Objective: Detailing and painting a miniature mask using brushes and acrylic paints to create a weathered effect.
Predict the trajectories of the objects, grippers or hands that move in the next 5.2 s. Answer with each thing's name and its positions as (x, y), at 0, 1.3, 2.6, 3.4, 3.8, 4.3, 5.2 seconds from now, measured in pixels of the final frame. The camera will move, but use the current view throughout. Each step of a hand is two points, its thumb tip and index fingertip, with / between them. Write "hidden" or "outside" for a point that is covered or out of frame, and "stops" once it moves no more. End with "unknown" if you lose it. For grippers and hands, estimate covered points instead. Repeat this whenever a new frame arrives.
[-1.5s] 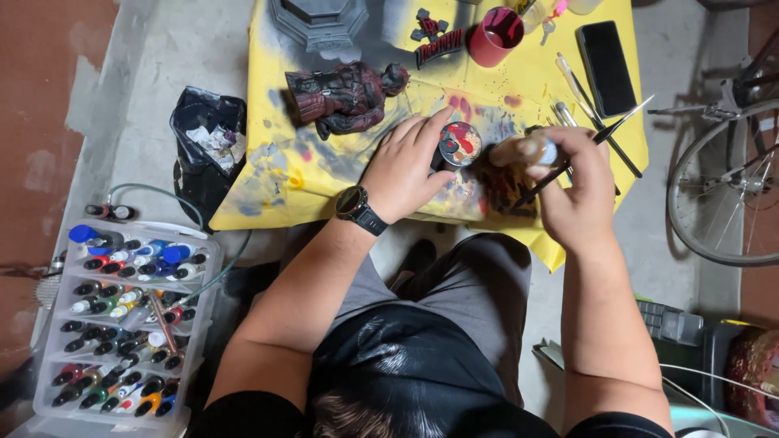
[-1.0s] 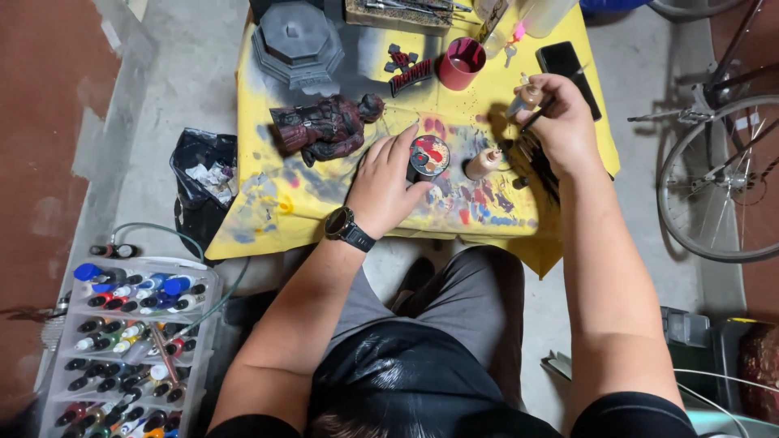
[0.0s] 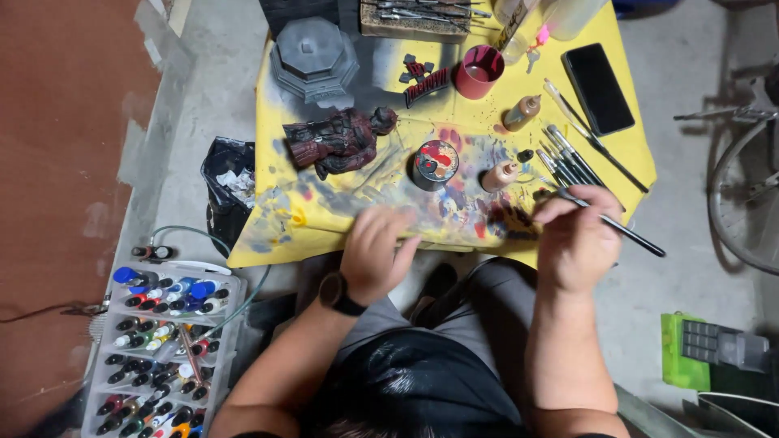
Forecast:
long black-handled paintbrush: (599, 217) (508, 201) (504, 201) stops
left hand: (422, 236)/(416, 211) (437, 193)/(413, 125) stops
right hand: (601, 208)/(577, 187) (483, 184)/(483, 184) (476, 183)/(475, 183) stops

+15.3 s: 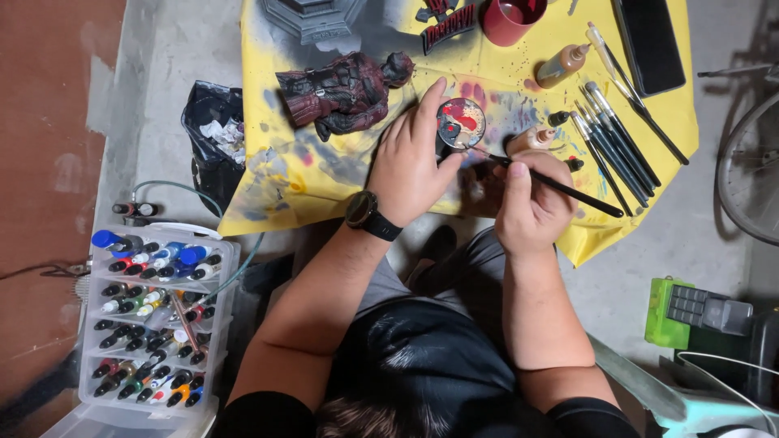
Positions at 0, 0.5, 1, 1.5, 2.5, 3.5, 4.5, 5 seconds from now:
long black-handled paintbrush: (549, 181) (545, 180) (541, 181) (542, 181) (549, 183) (543, 198) (534, 195) (532, 189)

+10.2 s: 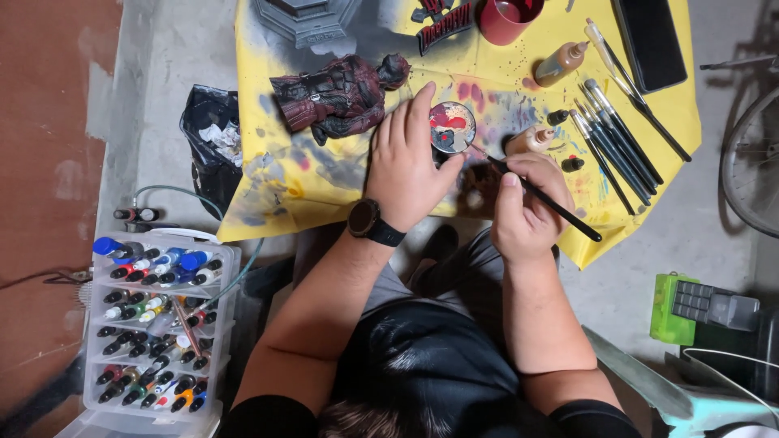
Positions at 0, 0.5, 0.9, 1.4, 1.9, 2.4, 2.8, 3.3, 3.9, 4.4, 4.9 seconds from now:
long black-handled paintbrush: (538, 193) (540, 194) (535, 195) (537, 195) (537, 195) (541, 197) (570, 195) (562, 196) (554, 207) (522, 222) (525, 226)
left hand: (460, 155)/(431, 83) (459, 154)/(432, 82) (459, 157)/(432, 82) (459, 155)/(432, 83) (460, 155)/(430, 83) (462, 154)/(431, 84) (469, 154)/(428, 82) (476, 155)/(430, 84) (434, 186)/(399, 134) (417, 201)/(408, 180) (417, 201)/(407, 182)
right hand: (510, 169)/(511, 165) (511, 171)/(511, 168) (507, 173)/(508, 169) (510, 172)/(511, 170) (510, 171)/(513, 167) (516, 173)/(516, 170) (552, 187)/(552, 181) (547, 189)/(549, 180) (534, 194)/(532, 189) (494, 208)/(494, 204) (499, 211)/(495, 207)

